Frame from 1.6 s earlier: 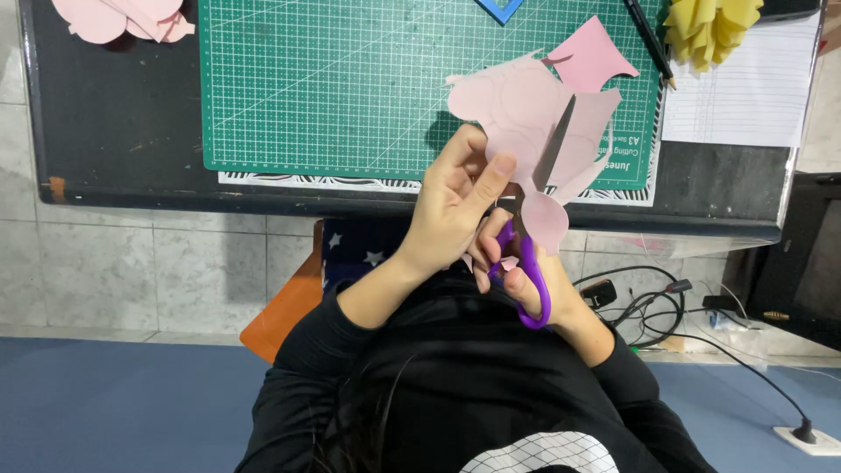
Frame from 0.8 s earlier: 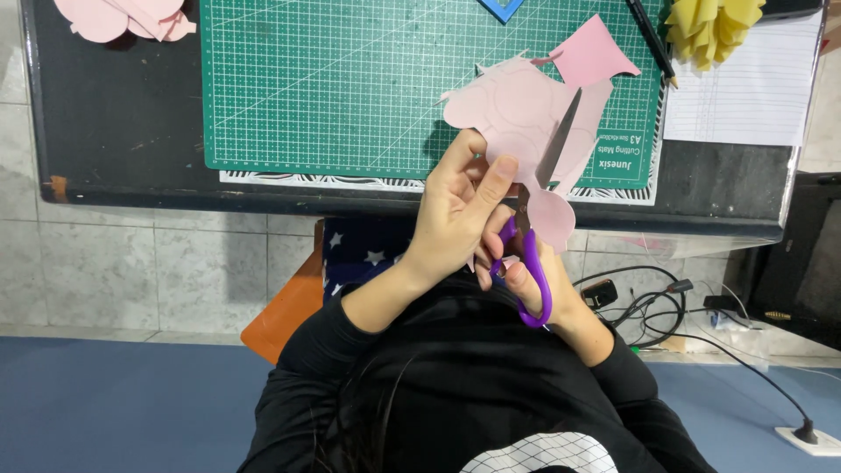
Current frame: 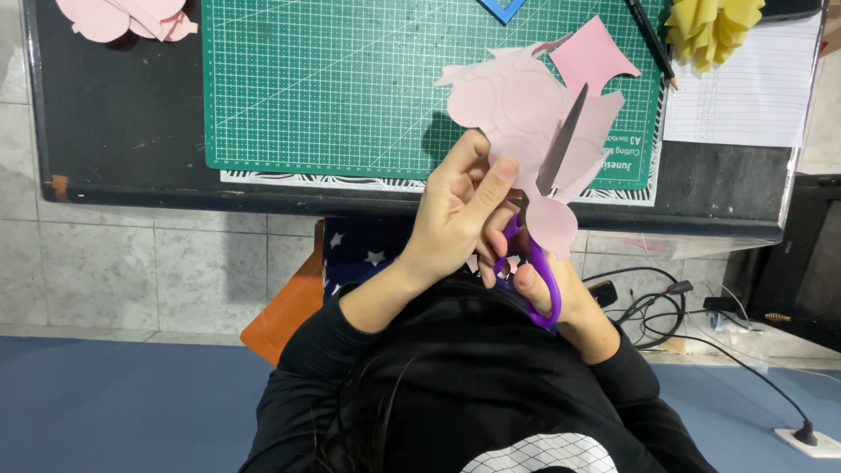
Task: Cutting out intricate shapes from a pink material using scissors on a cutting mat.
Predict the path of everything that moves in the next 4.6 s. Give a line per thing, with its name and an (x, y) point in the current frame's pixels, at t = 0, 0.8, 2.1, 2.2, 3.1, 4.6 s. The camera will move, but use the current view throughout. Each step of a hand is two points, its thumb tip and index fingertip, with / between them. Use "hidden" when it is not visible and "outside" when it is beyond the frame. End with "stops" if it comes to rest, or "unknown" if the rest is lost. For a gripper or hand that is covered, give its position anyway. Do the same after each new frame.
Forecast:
purple-handled scissors: (535, 213) (540, 210) (543, 221) (543, 225) stops
light pink paper sheet: (532, 121) (537, 119) (547, 136) (547, 139) (549, 153) (543, 161)
left hand: (503, 164)/(513, 169) (511, 164)/(514, 172) (513, 169)/(516, 184) (511, 171)/(517, 185) (513, 178)/(512, 201) (508, 181)/(505, 207)
right hand: (526, 275)/(495, 254) (541, 280)/(505, 257) (530, 286)/(514, 275) (532, 286)/(523, 276) (532, 298)/(531, 280) (535, 293)/(557, 274)

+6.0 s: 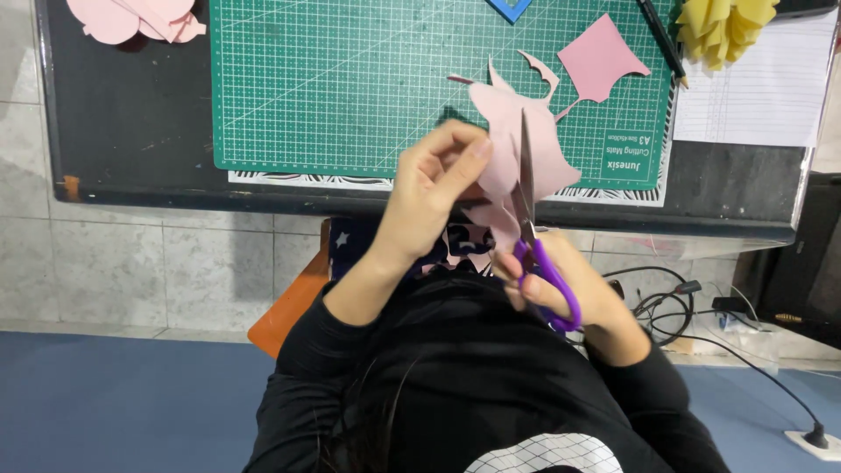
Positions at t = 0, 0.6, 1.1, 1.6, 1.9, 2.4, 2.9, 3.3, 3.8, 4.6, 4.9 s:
light pink paper sheet: (524, 148) (527, 157) (524, 165) (525, 150) (527, 144) (528, 137) (529, 131) (532, 133) (537, 124) (525, 132) (528, 129)
left hand: (487, 145)/(496, 152) (503, 186)/(509, 195) (505, 158)/(493, 165) (499, 152)/(509, 157) (495, 156)/(504, 156) (492, 157)/(503, 160) (492, 161)/(502, 161) (487, 159)/(498, 164) (516, 150)/(520, 158) (500, 164)/(502, 172) (510, 164)/(513, 164)
right hand: (523, 291)/(518, 287) (499, 285)/(489, 277) (491, 283)/(496, 292) (501, 280)/(494, 284) (499, 283)/(495, 273) (498, 288)/(492, 273) (495, 286)/(497, 270) (490, 284)/(496, 271) (492, 274)/(489, 265) (510, 278)/(489, 257) (516, 291)/(506, 264)

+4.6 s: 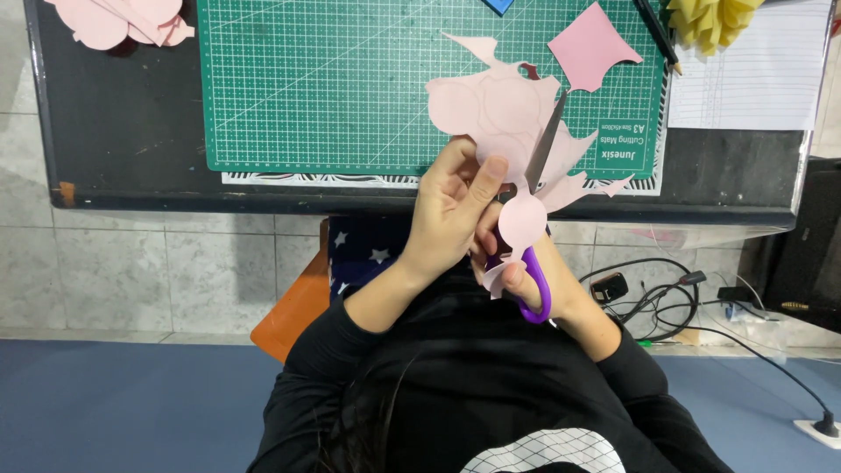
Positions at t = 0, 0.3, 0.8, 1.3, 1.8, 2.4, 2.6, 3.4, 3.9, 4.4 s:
light pink paper sheet: (515, 129) (517, 126) (513, 130) (515, 130) (521, 129) (522, 126) (524, 126) (533, 139) (538, 144) (540, 149)
left hand: (491, 162)/(494, 169) (500, 161)/(503, 162) (491, 161)/(491, 171) (490, 157)/(495, 163) (491, 158)/(498, 165) (493, 156)/(503, 166) (493, 151)/(500, 166) (500, 166)/(502, 183) (503, 173)/(507, 194) (500, 176)/(499, 201)
right hand: (503, 276)/(483, 255) (510, 288)/(500, 262) (505, 270)/(483, 257) (502, 268)/(495, 266) (501, 268)/(495, 262) (509, 266)/(509, 269) (503, 269)/(507, 273) (513, 276)/(512, 282) (519, 284)/(517, 269) (528, 291)/(524, 270)

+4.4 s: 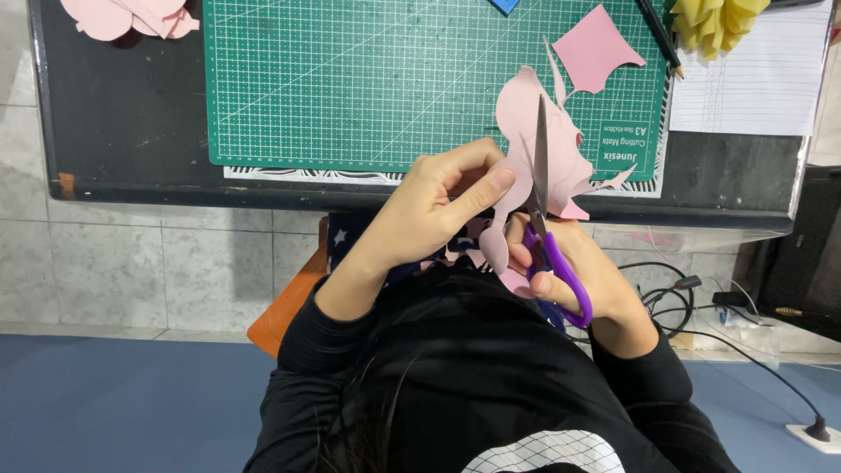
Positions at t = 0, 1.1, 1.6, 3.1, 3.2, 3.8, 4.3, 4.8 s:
purple-handled scissors: (540, 223) (546, 223) (551, 224) (532, 221) (531, 219) (529, 214) (528, 211) (535, 206)
left hand: (507, 174)/(505, 199) (515, 175)/(514, 199) (512, 177)/(511, 201) (509, 179)/(512, 193) (508, 176)/(511, 190) (517, 162)/(518, 165) (515, 162)/(519, 165) (521, 152)/(521, 153)
right hand: (533, 290)/(528, 269) (536, 293)/(545, 275) (531, 295)/(555, 275) (499, 292)/(510, 271) (499, 287)/(507, 267) (489, 285)/(501, 268) (487, 276)/(500, 270) (505, 277)/(486, 259)

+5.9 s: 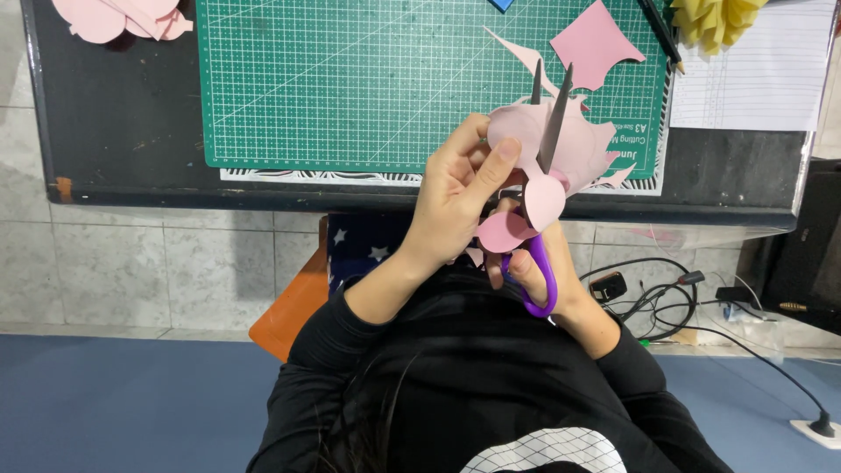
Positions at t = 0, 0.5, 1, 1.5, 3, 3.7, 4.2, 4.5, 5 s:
purple-handled scissors: (535, 200) (540, 201) (540, 201) (541, 206) (548, 208) (551, 207) stops
light pink paper sheet: (559, 146) (565, 156) (565, 161) (567, 166) (569, 172) (573, 174) (566, 174) stops
left hand: (513, 142)/(521, 145) (519, 147)/(525, 159) (515, 141)/(524, 155) (511, 149)/(523, 168) (517, 157)/(508, 193) (523, 159)/(503, 203) stops
right hand: (520, 261)/(493, 239) (531, 264)/(489, 229) (515, 259)/(510, 264) (529, 269)/(508, 255) (534, 283)/(534, 263) (534, 292)/(542, 259) (529, 286)/(548, 256) (537, 289)/(561, 259) (537, 284)/(562, 260)

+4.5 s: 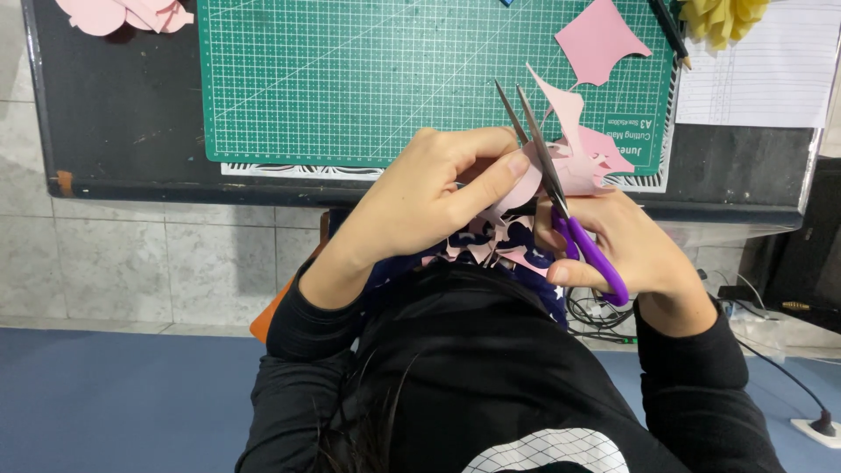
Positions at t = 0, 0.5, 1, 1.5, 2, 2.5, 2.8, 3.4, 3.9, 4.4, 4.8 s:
purple-handled scissors: (560, 204) (561, 203) (538, 185) (529, 121) (591, 56) (618, 24) (619, 216) (565, 216) stops
light pink paper sheet: (570, 164) (573, 163) (568, 158) (557, 90) (530, 86) stops
pink paper petal chain cutout: hidden hidden hidden (483, 126) (482, 110) (510, 112) (478, 162) (489, 189) (488, 190) (487, 191) (492, 196)
left hand: (518, 158)/(502, 197) (522, 157)/(499, 198) (539, 144)/(519, 195) (491, 53)/(487, 85) (490, 58)/(484, 63) (503, 151)/(515, 116) (485, 174)/(498, 131) (491, 209)/(511, 168) (493, 209)/(516, 167) stops
right hand: (540, 286)/(564, 256) (540, 281)/(566, 257) (496, 255)/(512, 240) (485, 169)/(514, 176) (499, 102)/(547, 98) (536, 65)/(577, 62) (606, 273)/(612, 244) (570, 291)/(610, 247) (570, 288)/(610, 248) (569, 292)/(611, 249) (574, 297)/(607, 250)

